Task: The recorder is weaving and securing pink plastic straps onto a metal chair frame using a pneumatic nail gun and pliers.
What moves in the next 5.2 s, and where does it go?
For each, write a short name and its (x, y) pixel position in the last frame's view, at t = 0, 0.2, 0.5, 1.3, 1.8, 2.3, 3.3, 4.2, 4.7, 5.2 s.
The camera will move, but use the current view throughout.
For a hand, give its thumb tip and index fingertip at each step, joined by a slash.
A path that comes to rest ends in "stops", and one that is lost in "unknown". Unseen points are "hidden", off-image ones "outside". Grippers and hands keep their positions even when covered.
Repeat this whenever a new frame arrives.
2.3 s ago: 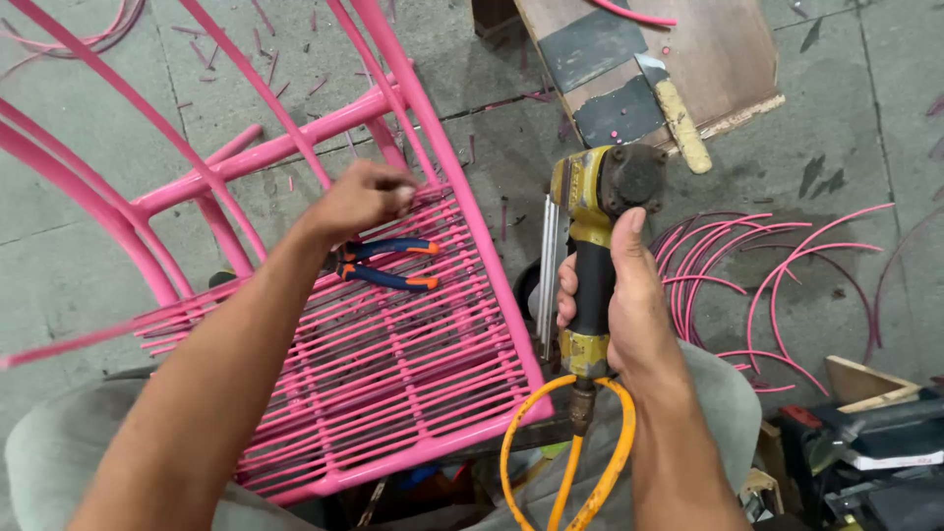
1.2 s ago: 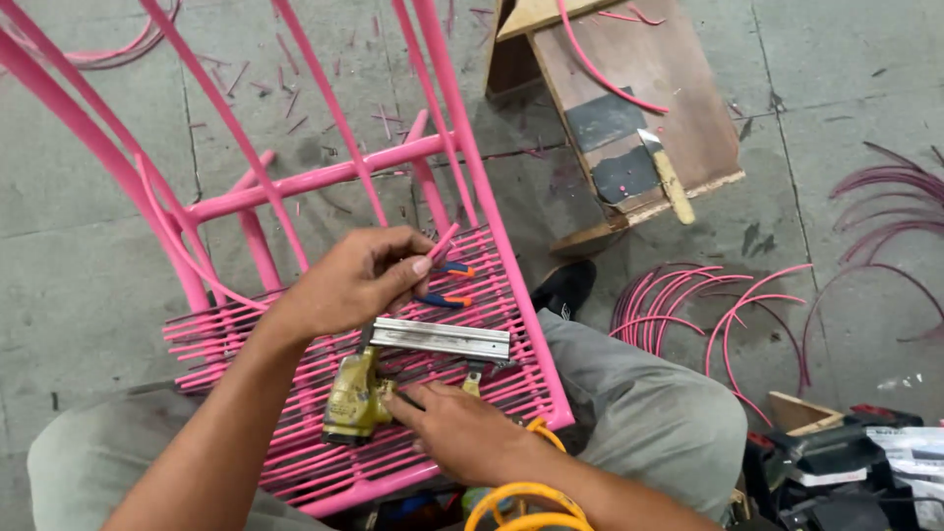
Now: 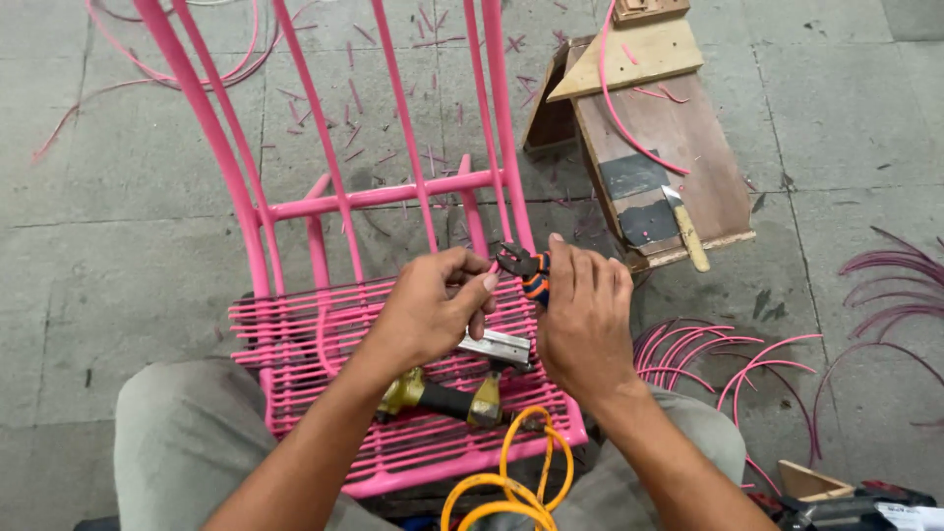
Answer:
blue and orange pliers: (531, 274) (536, 284) (556, 389) outside outside outside outside (366, 428) outside outside
pink plastic strap: (323, 342) (332, 348) (332, 397) outside outside outside outside outside outside outside
left hand: (494, 280)/(495, 282) (501, 293)/(512, 277) (498, 375)/(514, 354) outside outside outside outside outside outside outside
right hand: (544, 297)/(558, 234) (560, 313)/(561, 259) (541, 407)/(542, 359) outside outside outside outside (333, 467)/(349, 443) outside outside

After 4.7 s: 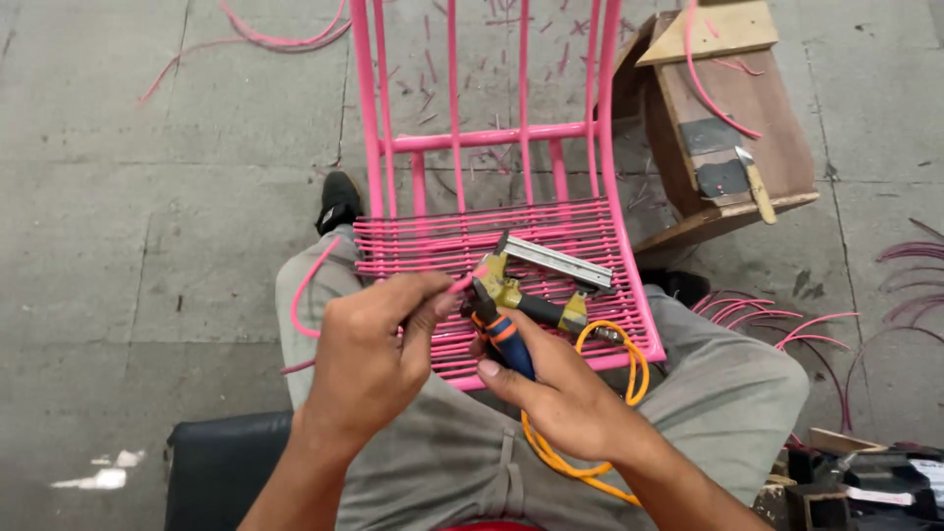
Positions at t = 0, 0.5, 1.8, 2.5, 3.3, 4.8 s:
blue and orange pliers: (501, 333) (510, 342) (505, 295) stops
pink plastic strap: (298, 313) (314, 317) (430, 121) (474, 146) (480, 131) (469, 203)
left hand: (444, 298)/(445, 282) (464, 315)/(467, 294) (571, 139)/(590, 124) (591, 190)/(580, 185) (583, 192)/(578, 186) (588, 179)/(576, 176)
right hand: (483, 369)/(475, 332) (480, 373)/(489, 359) (548, 300)/(541, 292) (615, 175)/(616, 172) (612, 178)/(611, 186) (715, 163)/(714, 161)

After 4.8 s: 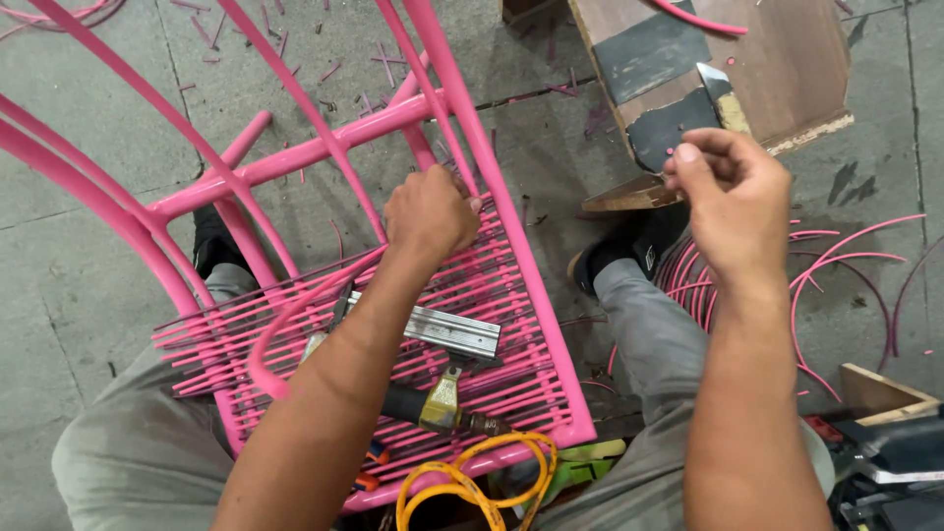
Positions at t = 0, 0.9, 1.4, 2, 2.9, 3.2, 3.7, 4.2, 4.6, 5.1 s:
yellow pneumatic nail gun with orange hose: (413, 378) (413, 378) (413, 378) (413, 378) (413, 378) (413, 378) (413, 378) (413, 378) (413, 378) (439, 358)
pink plastic strap: (280, 327) (427, 179) (462, 197) (468, 195) (479, 187) (354, 335) (356, 354) (314, 310) (341, 290) (332, 308)
knife with pale wooden handle: (726, 103) (721, 136) (686, 153) (679, 152) (682, 156) (780, 86) (739, 143) stops
left hand: (477, 204)/(462, 197) (642, 125)/(606, 106) (654, 122)/(611, 103) (642, 126)/(605, 112) (644, 129)/(607, 102) (554, 157)/(525, 145) (490, 207)/(477, 207) (474, 220)/(475, 213) (471, 220)/(461, 217) (473, 217)/(464, 213)
right hand: (683, 150)/(684, 138) (733, 165)/(751, 143) (704, 186)/(706, 142) (699, 193)/(699, 143) (702, 180)/(694, 156) (776, 140)/(793, 82) (641, 183)/(651, 152) (491, 202)/(501, 184) (535, 246)/(538, 238) (394, 432)/(393, 383)

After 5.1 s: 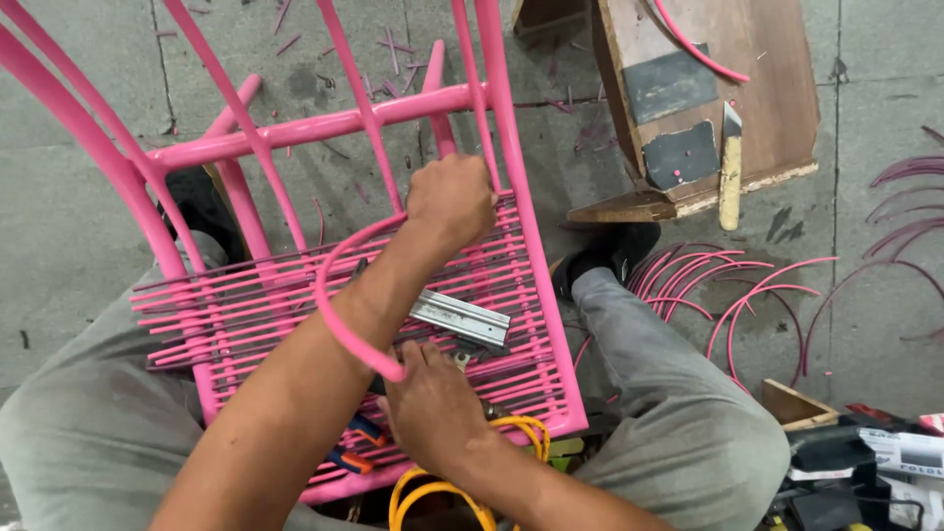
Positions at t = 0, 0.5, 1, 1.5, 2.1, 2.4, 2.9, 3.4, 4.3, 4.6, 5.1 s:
yellow pneumatic nail gun with orange hose: (435, 336) (436, 336) (429, 341) (426, 364) (431, 342) (433, 361) (598, 271) (574, 234) (572, 226) (574, 224) (623, 296)
pink plastic strap: (325, 273) (292, 222) (303, 162) (322, 157) (339, 145) (354, 137) (359, 145) (363, 145) (366, 146) (368, 146) (348, 132)
left hand: (486, 199)/(476, 194) (491, 204)/(476, 194) (479, 200)/(472, 191) (484, 199)/(476, 189) (476, 202)/(479, 185) (484, 198)/(485, 183) (487, 202)/(488, 182) (493, 209)/(492, 185) (493, 204)/(492, 181) (498, 198)/(492, 178) (486, 198)/(485, 179)
right hand: (384, 408)/(389, 356) (372, 404)/(385, 345) (379, 413)/(381, 327) (528, 205)/(511, 193) (382, 421)/(394, 330) (435, 394)/(407, 322) (588, 316)/(585, 315) (552, 261)/(546, 258) (552, 262)/(557, 272) (554, 258)/(550, 262) (592, 325)/(603, 329)

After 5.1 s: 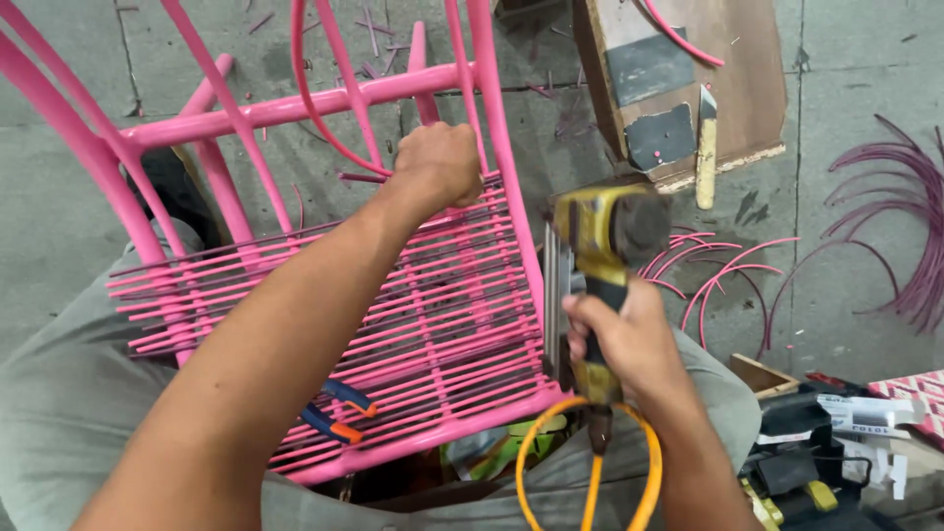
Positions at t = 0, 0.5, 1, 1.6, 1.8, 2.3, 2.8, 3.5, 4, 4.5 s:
yellow pneumatic nail gun with orange hose: (597, 273) (594, 305) (575, 263) (552, 217) (546, 213) (532, 210) (530, 211) (527, 201) (610, 290) (566, 295)
pink plastic strap: (310, 106) (189, 160) (266, 140) (306, 132) (315, 134) (343, 130) (349, 133) (338, 111) (205, 222) (210, 216)
left hand: (457, 179)/(455, 160) (397, 200)/(383, 189) (408, 175)/(407, 164) (424, 177)/(425, 162) (442, 171)/(443, 167) (444, 174)/(447, 171) (448, 172)/(450, 171) (445, 164)/(444, 164) (380, 215)/(370, 206) (378, 211)/(376, 203)
right hand: (567, 302)/(578, 306) (568, 331)/(578, 330) (548, 288)/(557, 298) (532, 241)/(526, 225) (524, 239)/(517, 225) (515, 238)/(514, 239) (514, 241)/(516, 250) (507, 225)/(510, 238) (584, 312)/(596, 304) (540, 304)/(554, 320)

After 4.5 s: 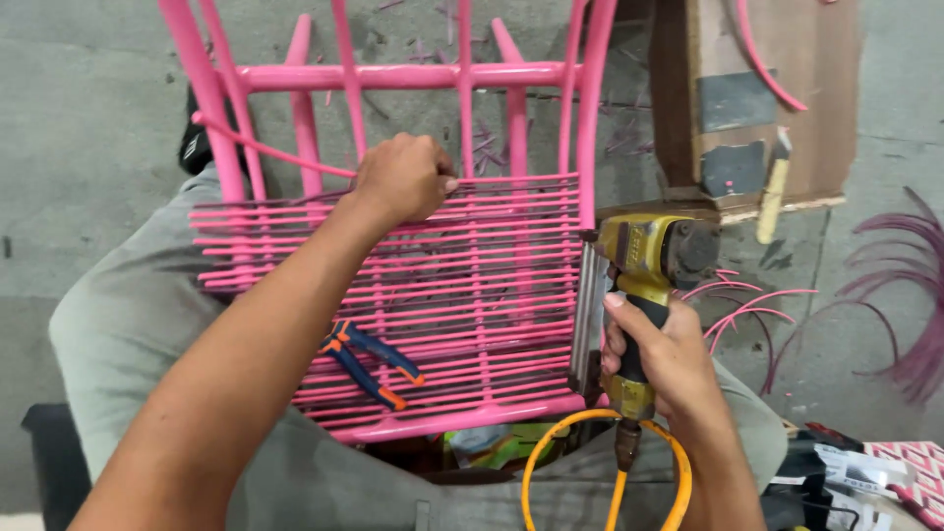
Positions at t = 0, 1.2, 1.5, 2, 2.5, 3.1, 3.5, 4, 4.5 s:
yellow pneumatic nail gun with orange hose: (637, 295) (546, 251) (521, 225) (519, 220) (519, 225) (537, 282) (536, 297) (490, 282) (383, 227)
pink plastic strap: (295, 161) (315, 154) (327, 149) (336, 154) (342, 153) (358, 143) (277, 152) (250, 167) (278, 164)
left hand: (453, 187)/(450, 179) (443, 188)/(450, 175) (436, 189)/(442, 175) (442, 181)/(449, 171) (449, 180)/(452, 166) (448, 169)/(451, 159) (360, 161)/(360, 159) (332, 177)/(344, 178) (345, 171)/(347, 174)
right hand: (609, 300)/(617, 317) (512, 268)/(519, 267) (494, 252)/(491, 230) (493, 248)/(490, 232) (493, 252)/(491, 230) (508, 280)/(516, 284) (516, 305)/(531, 288) (462, 283)/(493, 238) (361, 223)/(361, 203)

